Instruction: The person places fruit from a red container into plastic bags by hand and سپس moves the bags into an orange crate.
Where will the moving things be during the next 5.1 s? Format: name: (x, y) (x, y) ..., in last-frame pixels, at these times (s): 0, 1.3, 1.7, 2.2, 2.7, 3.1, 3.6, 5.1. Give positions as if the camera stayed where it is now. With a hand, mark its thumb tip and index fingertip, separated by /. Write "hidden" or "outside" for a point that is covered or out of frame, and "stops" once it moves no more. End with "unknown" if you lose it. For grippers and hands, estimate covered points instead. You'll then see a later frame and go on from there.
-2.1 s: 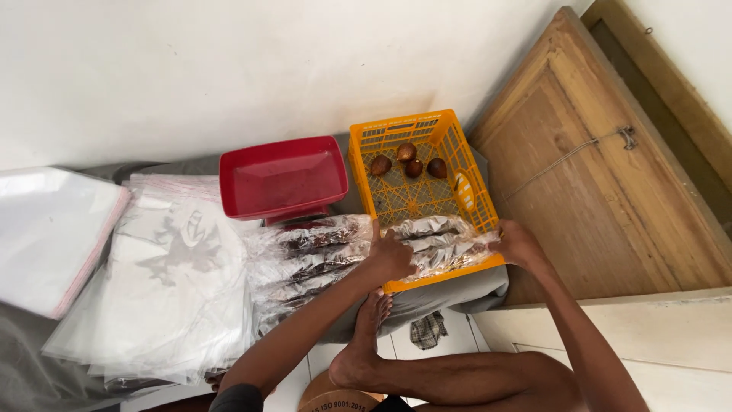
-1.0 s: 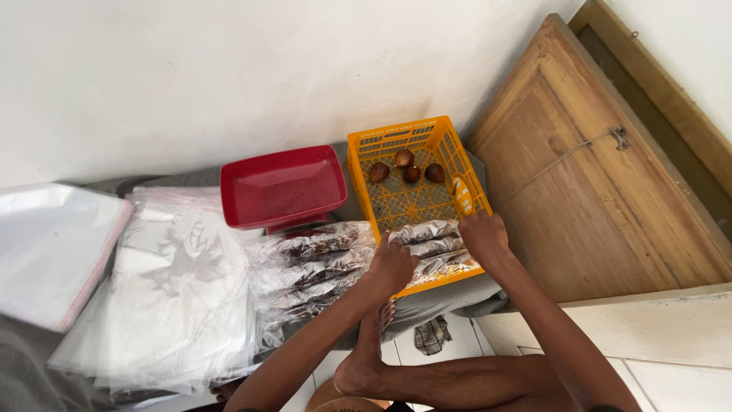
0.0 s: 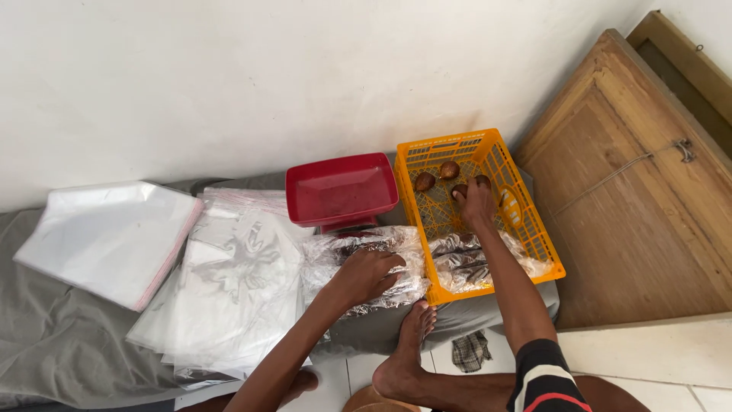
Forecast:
dark brown salak fruit: (460, 192) (354, 185) (317, 184) stops
brown salak fruit: (424, 182) (424, 182) (424, 182) (424, 182) (424, 182) (422, 184) (441, 164) (355, 176)
left hand: (397, 276)/(400, 268) (361, 209)/(353, 169) (317, 199)/(314, 173) (319, 204)/(311, 177) (319, 204)/(312, 176) (308, 192)/(303, 168) (320, 187)/(319, 163) (352, 197)/(349, 168)
right hand: (455, 190)/(471, 179) (414, 174)/(384, 186) (426, 193)/(415, 192) (460, 177)/(453, 178) (436, 190)/(431, 172) (435, 193)/(422, 172) (428, 163)/(441, 160) (479, 168)/(449, 184)

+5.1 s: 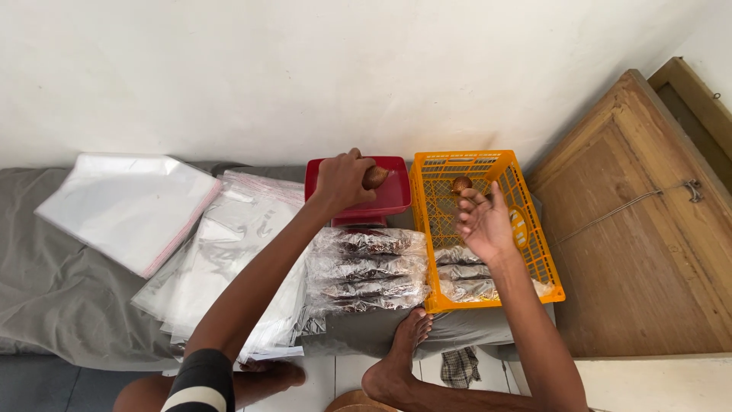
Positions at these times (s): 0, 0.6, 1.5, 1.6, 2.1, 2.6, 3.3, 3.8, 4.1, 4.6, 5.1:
light brown salak fruit: (461, 185) (461, 185) (465, 184) (468, 180) (465, 165) (412, 165) (343, 191) (344, 198) (344, 199) (337, 199) (337, 199)
dark brown salak fruit: (491, 202) (491, 202) (491, 202) (491, 202) (491, 202) (491, 202) (491, 202) (491, 202) (488, 201) (488, 203) (478, 184)
left hand: (370, 195)/(371, 167) (372, 201)/(373, 171) (364, 177)/(372, 161) (367, 175)/(375, 160) (415, 183)/(412, 161) (411, 179)/(407, 144) (337, 205)/(345, 177) (326, 205)/(340, 184) (327, 205)/(343, 186) (323, 199)/(346, 184) (375, 198)/(388, 174)
right hand: (496, 182)/(466, 194) (479, 195)/(481, 199) (462, 194)/(473, 177) (460, 178)/(475, 175) (485, 150)/(456, 163) (438, 155)/(410, 166) (475, 170)/(469, 171) (497, 206)/(500, 188) (497, 213)/(490, 192) (494, 211)/(487, 190) (491, 173)/(476, 182)

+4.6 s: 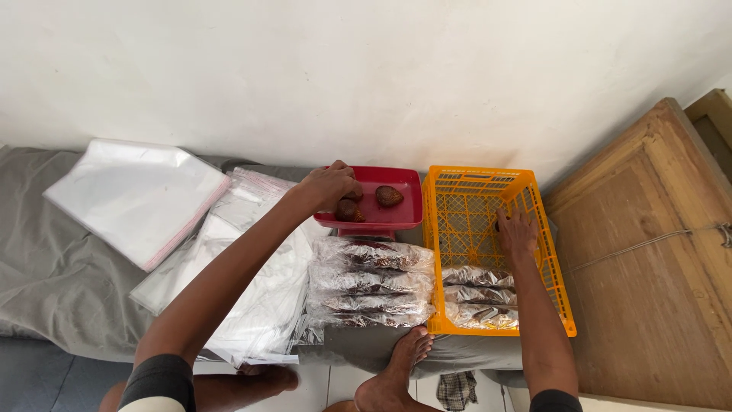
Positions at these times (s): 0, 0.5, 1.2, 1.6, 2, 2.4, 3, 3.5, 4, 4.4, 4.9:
dark brown salak fruit: (501, 224) (492, 210) (429, 216) (387, 202) (386, 204) (380, 211) stops
clear plastic bag: (254, 269) (254, 269) (254, 269) (254, 269) (254, 269) (254, 269) (254, 269) (254, 269) (254, 267) (254, 265) (219, 277)
left hand: (331, 209)/(356, 196) (385, 216)/(400, 192) (429, 233)/(431, 191) (390, 220)/(394, 186) (374, 217)/(383, 194) (373, 216)/(385, 197) (384, 216)/(382, 203) (257, 290)/(251, 253) (254, 294)/(237, 268) (240, 285)/(231, 264) (191, 270)/(201, 261)
right hand: (507, 234)/(501, 211) (509, 199)/(491, 205) (455, 191)/(413, 216) (479, 212)/(435, 217) (470, 237)/(462, 235) (494, 238)/(488, 240) (501, 236)/(499, 236) (361, 267)/(362, 261) (282, 271)/(285, 274) (275, 268)/(277, 271) (275, 263)/(274, 255)

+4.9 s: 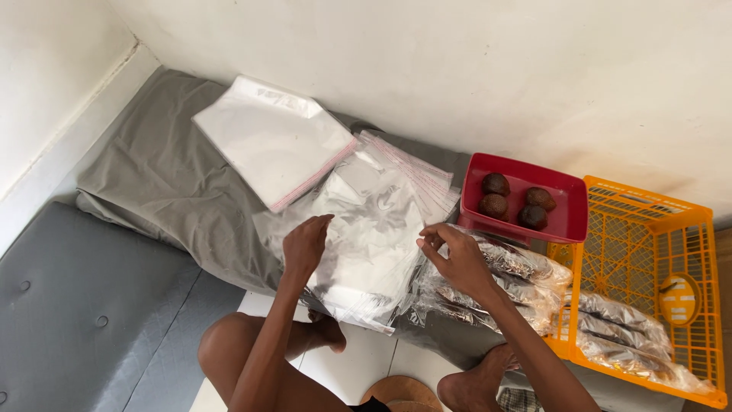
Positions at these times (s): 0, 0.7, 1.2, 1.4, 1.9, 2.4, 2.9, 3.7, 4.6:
clear plastic bag: (349, 238) (325, 217) (324, 226) (328, 216) (349, 229) (355, 225) (361, 223) (357, 220) (367, 234)
left hand: (325, 225)/(334, 218) (286, 214)/(296, 212) (294, 210)/(262, 180) (309, 217)/(281, 191) (343, 263)/(345, 246) (338, 256)/(348, 245) (325, 246)/(335, 247) (308, 232)/(293, 220) (308, 234)/(313, 220)
right hand: (422, 244)/(421, 236) (407, 205)/(410, 208) (407, 256)/(399, 259) (387, 266)/(387, 267) (369, 257)/(372, 260) (355, 251)/(379, 244) (393, 224)/(390, 212) (408, 222)/(408, 222) (430, 257)/(430, 247)

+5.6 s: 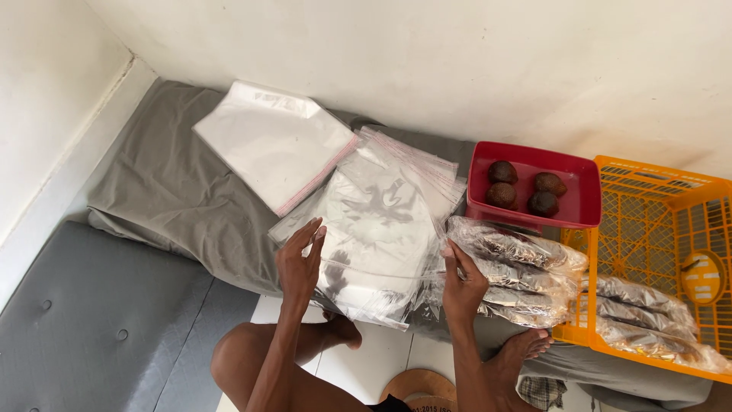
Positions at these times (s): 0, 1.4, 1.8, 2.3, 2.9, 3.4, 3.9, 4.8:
clear plastic bag: (380, 240) (394, 272) (396, 266) (406, 262) (396, 250) (400, 242) (393, 250) (394, 269)
left hand: (323, 230)/(323, 220) (331, 241)/(329, 255) (325, 237)/(316, 255) (360, 261)/(344, 251) (336, 235)/(330, 224) (337, 237)/(333, 231) (335, 243)/(345, 242) (322, 251)/(310, 260)
right hand: (449, 253)/(451, 241) (468, 287)/(462, 286) (479, 269)/(473, 274) (471, 263)/(487, 263) (454, 255)/(476, 252) (469, 264)/(475, 252) (457, 263)/(452, 258) (473, 277)/(461, 273)

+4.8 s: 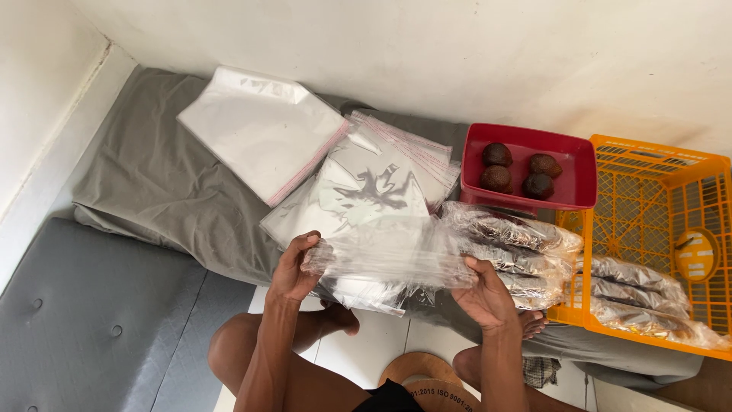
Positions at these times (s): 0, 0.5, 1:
clear plastic bag: (389, 257) (386, 237) (385, 224)
left hand: (315, 241)/(303, 251) (331, 241)/(325, 233) (319, 223)/(313, 216)
right hand: (469, 262)/(457, 259) (431, 251)/(449, 253) (457, 229)/(476, 228)

